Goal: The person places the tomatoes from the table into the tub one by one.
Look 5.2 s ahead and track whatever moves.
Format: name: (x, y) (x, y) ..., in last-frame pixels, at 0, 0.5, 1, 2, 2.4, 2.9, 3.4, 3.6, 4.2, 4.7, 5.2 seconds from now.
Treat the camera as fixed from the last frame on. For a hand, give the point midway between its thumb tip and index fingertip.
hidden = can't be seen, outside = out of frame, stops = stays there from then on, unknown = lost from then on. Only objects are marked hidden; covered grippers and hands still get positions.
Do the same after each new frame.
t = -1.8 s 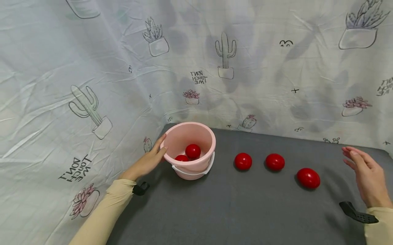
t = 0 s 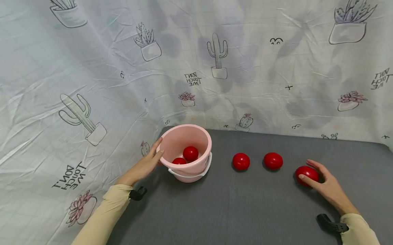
red tomato: (307, 176) (307, 175) (311, 170) (300, 155) (282, 152) (268, 143) (264, 124) (260, 117) (229, 108) (200, 114) (186, 124)
right hand: (305, 169) (302, 170) (308, 163) (298, 149) (279, 145) (265, 135) (261, 116) (257, 108) (223, 100) (193, 108) (178, 119)

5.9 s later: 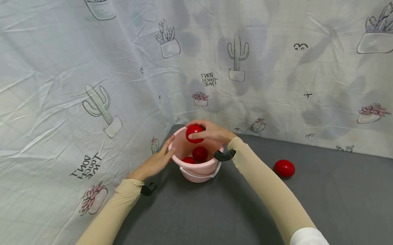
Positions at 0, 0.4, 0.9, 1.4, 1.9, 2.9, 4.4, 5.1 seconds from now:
red tomato: (195, 133) (195, 141) (195, 145) (208, 155) stops
red tomato: (284, 169) (284, 169) (284, 169) (284, 169) (284, 169) (284, 169) (287, 171) (296, 169)
right hand: (186, 132) (184, 142) (185, 146) (183, 138) (192, 130) (294, 152) (279, 168) (291, 164)

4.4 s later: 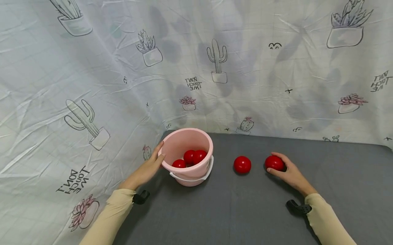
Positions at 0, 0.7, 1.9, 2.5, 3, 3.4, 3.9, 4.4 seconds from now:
red tomato: (274, 163) (282, 161) (283, 121) (260, 101) (231, 91) (208, 89) (185, 111) (180, 127)
right hand: (270, 162) (281, 156) (282, 114) (257, 94) (226, 85) (203, 82) (179, 104) (173, 125)

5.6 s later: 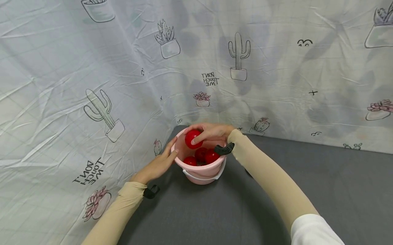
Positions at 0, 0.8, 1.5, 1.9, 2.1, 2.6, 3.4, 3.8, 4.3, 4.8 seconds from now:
red tomato: (194, 139) (191, 150) stops
red tomato: (258, 167) (258, 167) (258, 167) (258, 167) (258, 167) (258, 166) (258, 164) (264, 161) (272, 147) (284, 117)
right hand: (186, 140) (184, 135) (243, 112) (262, 138) (260, 144) (251, 158) (249, 163) (256, 155) (266, 140) (276, 109)

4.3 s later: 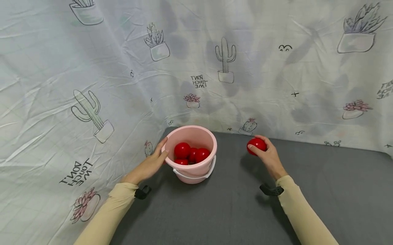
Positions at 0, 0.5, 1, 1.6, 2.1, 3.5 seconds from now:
red tomato: (257, 146) (266, 117) (254, 106) (223, 106) (196, 119) hidden
right hand: (253, 140) (261, 109) (249, 97) (217, 98) (190, 114) unknown

